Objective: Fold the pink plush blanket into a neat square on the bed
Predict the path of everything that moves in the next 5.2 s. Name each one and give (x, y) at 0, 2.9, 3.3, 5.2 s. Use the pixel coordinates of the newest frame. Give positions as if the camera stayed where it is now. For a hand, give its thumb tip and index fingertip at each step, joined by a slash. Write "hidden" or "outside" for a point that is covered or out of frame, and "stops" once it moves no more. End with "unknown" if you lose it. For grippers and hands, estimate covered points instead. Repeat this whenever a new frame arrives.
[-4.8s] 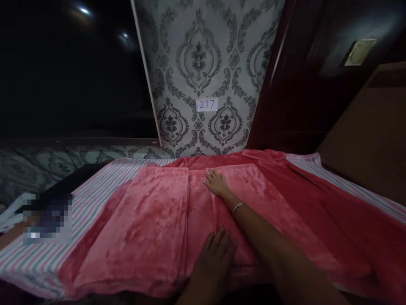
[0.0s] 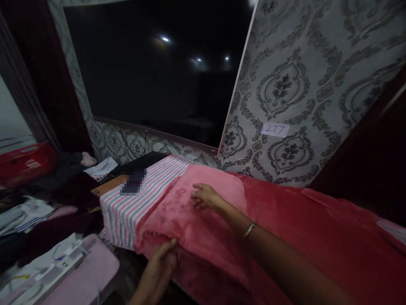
pink plush blanket: (198, 220) (312, 271) (280, 237) (279, 231)
left hand: (177, 237)/(173, 237) (262, 210)/(253, 200) (238, 199)/(232, 198) (231, 206)/(225, 206)
right hand: (192, 193)/(191, 185) (398, 270)/(385, 249) (356, 240)/(350, 235) (385, 264)/(353, 257)

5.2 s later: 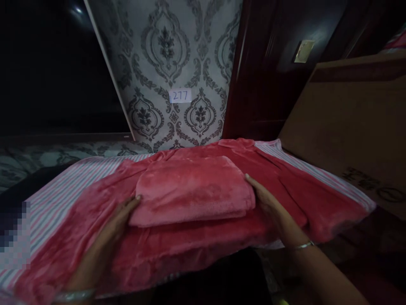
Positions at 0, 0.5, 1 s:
left hand: (146, 195)/(148, 195) (152, 181)/(150, 176) unknown
right hand: (244, 176)/(235, 181) (233, 180)/(229, 171) (245, 192)/(242, 194)

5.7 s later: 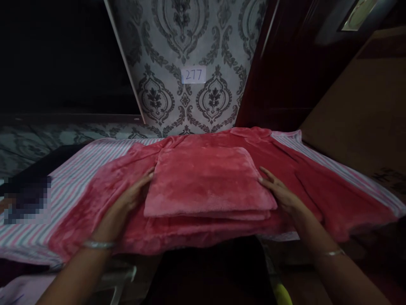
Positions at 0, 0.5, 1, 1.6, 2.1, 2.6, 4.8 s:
pink plush blanket: (207, 181) (205, 183) (203, 183) (208, 194) (217, 197) (216, 198) (208, 183)
left hand: (158, 173)/(162, 167) (165, 184)/(161, 174) (166, 190)/(159, 180) (157, 213)/(157, 201) (150, 207)/(153, 204) (154, 170)/(156, 166) (194, 198)/(198, 178)
right hand: (257, 177)/(257, 167) (261, 194)/(261, 184) (258, 196)/(257, 187) (280, 203)/(282, 193) (170, 234)/(155, 214) (179, 228)/(159, 217) (276, 194)/(267, 187)

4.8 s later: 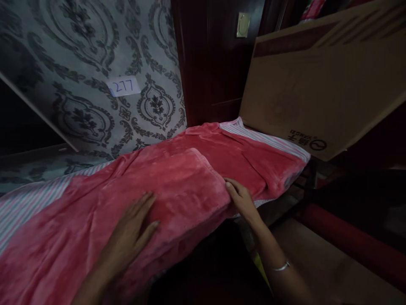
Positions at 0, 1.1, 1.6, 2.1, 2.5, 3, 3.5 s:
pink plush blanket: (166, 197) (167, 193) (173, 198) (177, 202) (178, 197) stops
left hand: (152, 220)/(153, 197) (157, 222)/(161, 201) (195, 174)/(209, 167) (192, 175)/(201, 169) (188, 173)/(196, 162) (187, 172)/(196, 162) (186, 172)/(193, 167)
right hand: (225, 183)/(220, 179) (198, 161)/(195, 154) (207, 188)/(204, 172) (204, 163)/(200, 157) (195, 157)/(191, 153) (196, 159)/(195, 152) (198, 156)/(194, 153)

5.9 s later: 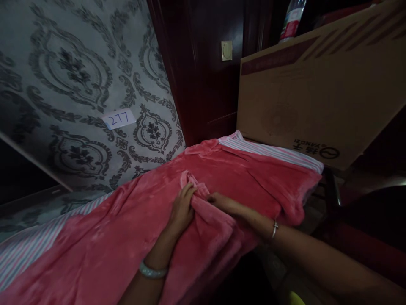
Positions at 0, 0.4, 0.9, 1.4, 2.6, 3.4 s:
left hand: (190, 203)/(198, 190) (192, 203)/(203, 191) (195, 203)/(203, 199) (191, 204)/(198, 197) (190, 206)/(200, 194) (189, 203)/(197, 185)

